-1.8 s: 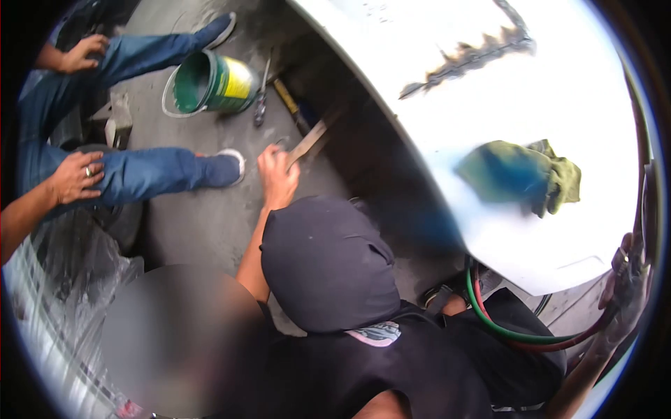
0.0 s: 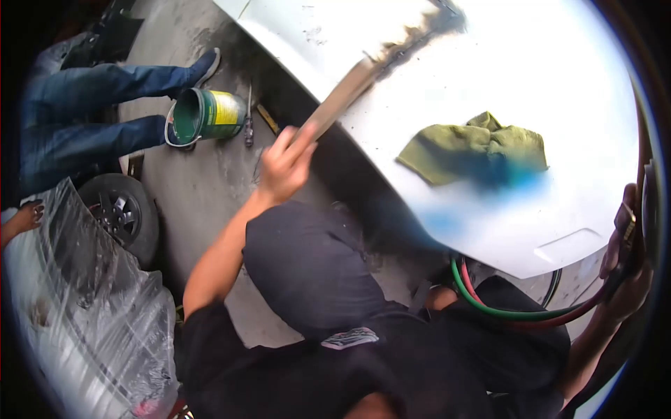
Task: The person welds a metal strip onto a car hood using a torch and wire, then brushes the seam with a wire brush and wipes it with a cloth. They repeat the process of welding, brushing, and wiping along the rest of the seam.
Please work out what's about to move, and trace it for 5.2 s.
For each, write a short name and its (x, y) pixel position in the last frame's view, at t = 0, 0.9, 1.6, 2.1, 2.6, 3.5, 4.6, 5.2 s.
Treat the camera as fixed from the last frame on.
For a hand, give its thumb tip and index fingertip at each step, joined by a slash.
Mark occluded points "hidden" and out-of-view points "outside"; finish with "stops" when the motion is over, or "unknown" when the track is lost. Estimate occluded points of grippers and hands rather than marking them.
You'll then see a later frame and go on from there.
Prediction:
wooden-handled wire brush: (335, 103) (288, 164) (311, 168) (327, 171) stops
green cloth: (474, 152) (474, 152) (477, 131) (414, 34) (257, 183) (354, 120) (290, 129) (298, 147)
brass welding torch with red and green hoses: (640, 173) (641, 189) hidden (642, 178) (638, 217) (644, 221) (646, 215) hidden
left hand: (311, 145)/(314, 124) (271, 205)/(269, 188) (431, 149)/(466, 143) (373, 65)/(410, 52) (245, 190)/(248, 175) (346, 112)/(359, 99) (286, 129)/(283, 110) (294, 152)/(302, 139)

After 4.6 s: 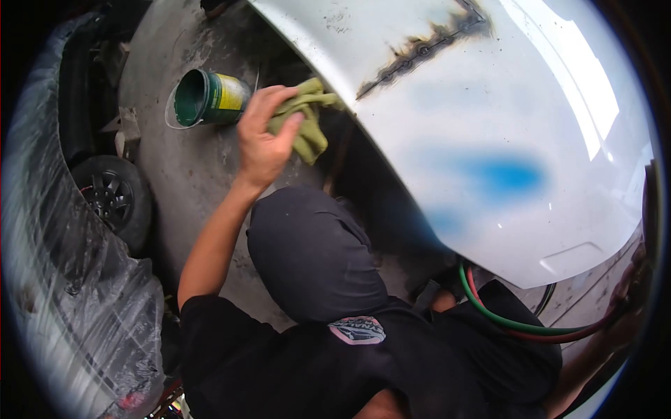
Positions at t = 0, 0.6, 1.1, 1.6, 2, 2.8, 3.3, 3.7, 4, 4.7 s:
green cloth: (304, 117) (305, 137) (293, 118) (379, 49) (272, 132) (288, 154) (343, 130) (361, 94) (279, 173) (264, 132)
left hand: (302, 116)/(303, 94) (305, 142)/(315, 129) (288, 129)/(288, 109) (385, 77)/(404, 70) (264, 128)/(264, 113) (283, 152)/(285, 145) (345, 112)/(348, 104) (376, 86)/(377, 84) (278, 168)/(279, 159) (301, 146)/(299, 136)

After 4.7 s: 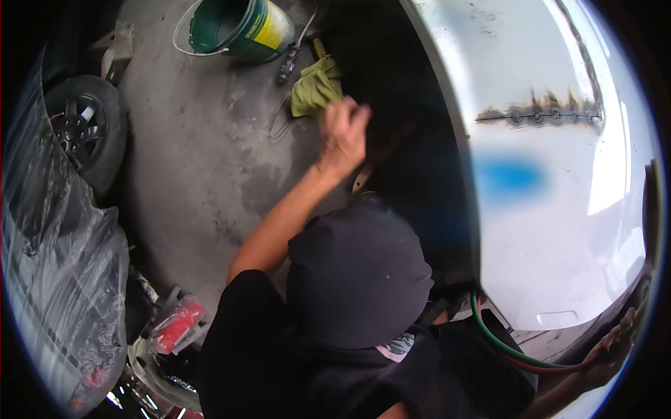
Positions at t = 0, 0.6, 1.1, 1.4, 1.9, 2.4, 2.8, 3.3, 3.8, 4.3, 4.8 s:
brass welding torch with red and green hoses: hidden (615, 314) (613, 316) (629, 308) hidden hidden (625, 326) (626, 322) hidden hidden hidden
left hand: (360, 124)/(364, 111) (359, 144)/(362, 126) (388, 167)/(393, 164) (399, 165)/(405, 160) (462, 123)/(469, 114) (472, 122)/(479, 115) (475, 125)/(477, 119) (473, 122)/(474, 115) (460, 125)/(465, 118) (475, 129)/(480, 120) (467, 117)/(466, 111)

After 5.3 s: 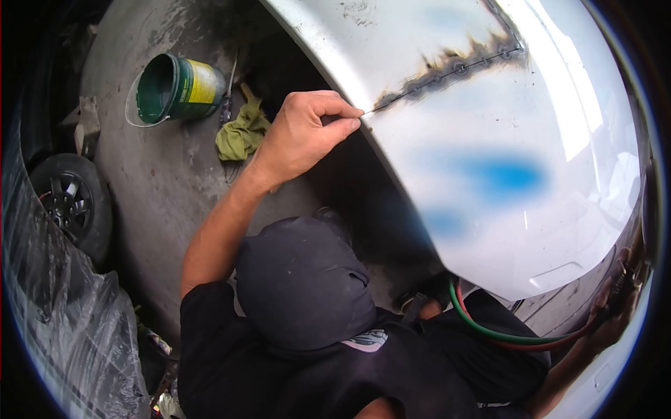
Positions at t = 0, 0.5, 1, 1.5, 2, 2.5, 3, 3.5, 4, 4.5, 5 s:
thin metal strip: (372, 110) (373, 117) (377, 118) (377, 117) (377, 117) (382, 122) (328, 236) (88, 359) hidden hidden hidden
left hand: (356, 122)/(358, 116) (362, 127)/(358, 133) (371, 138)/(361, 154) (366, 132)/(363, 147) (364, 131)/(359, 149) (362, 129)/(360, 148) (307, 259)/(305, 266) (93, 373)/(98, 374) unknown

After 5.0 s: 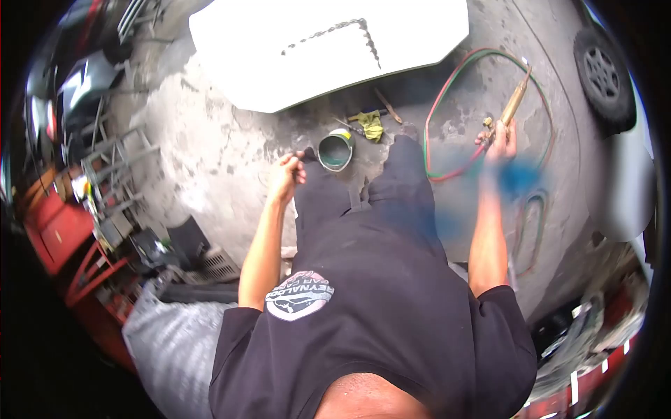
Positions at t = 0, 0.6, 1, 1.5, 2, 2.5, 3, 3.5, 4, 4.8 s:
thin metal strip: hidden hidden hidden (377, 70) (377, 67) (379, 67) (379, 68) (388, 64) (391, 62) (394, 66)
brass welding torch with red and green hoses: (514, 103) (430, 132) (416, 168) (411, 150) (408, 149) (410, 146) (411, 146) (411, 148) (402, 160) (398, 181)
left hand: (295, 158)/(301, 155) (287, 165)/(285, 170) (297, 134)/(297, 136) (375, 61)/(376, 64) (374, 56)/(378, 61) (377, 57)/(381, 62) (376, 58)/(380, 63) (394, 57)/(397, 60) (393, 60)/(396, 59) (389, 60)/(399, 65)
right hand: (499, 122)/(505, 114) (400, 154)/(421, 153) (387, 189)/(403, 184) (394, 166)/(407, 163) (388, 165)/(402, 164) (389, 162)/(403, 161) (390, 163)/(404, 162) (391, 165)/(405, 165) (381, 176)/(395, 175) (374, 197)/(386, 196)

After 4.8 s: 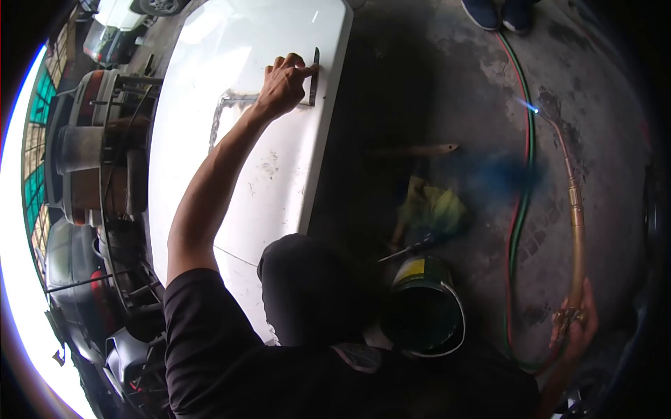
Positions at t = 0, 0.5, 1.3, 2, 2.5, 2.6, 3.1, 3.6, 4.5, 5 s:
brass welding torch with red and green hoses: (577, 225) (563, 254) (561, 272) (562, 274) (567, 269) (566, 270) (564, 266) (571, 248) (564, 245) (573, 246)
left hand: (292, 77)/(317, 67) (286, 76)/(317, 68) (302, 77)/(317, 71) (307, 76)/(318, 70) (307, 75)/(314, 62) (306, 72)/(311, 59) (304, 65)/(305, 57) (315, 68)/(318, 67) (300, 69)/(301, 65) (373, 152)/(375, 148)
right hand: (577, 318)/(584, 279) (563, 345)/(574, 306) (559, 360)/(571, 318) (556, 360)/(568, 321) (561, 357)/(572, 317) (560, 357)/(572, 317) (558, 356)/(570, 314) (567, 346)/(579, 306) stops

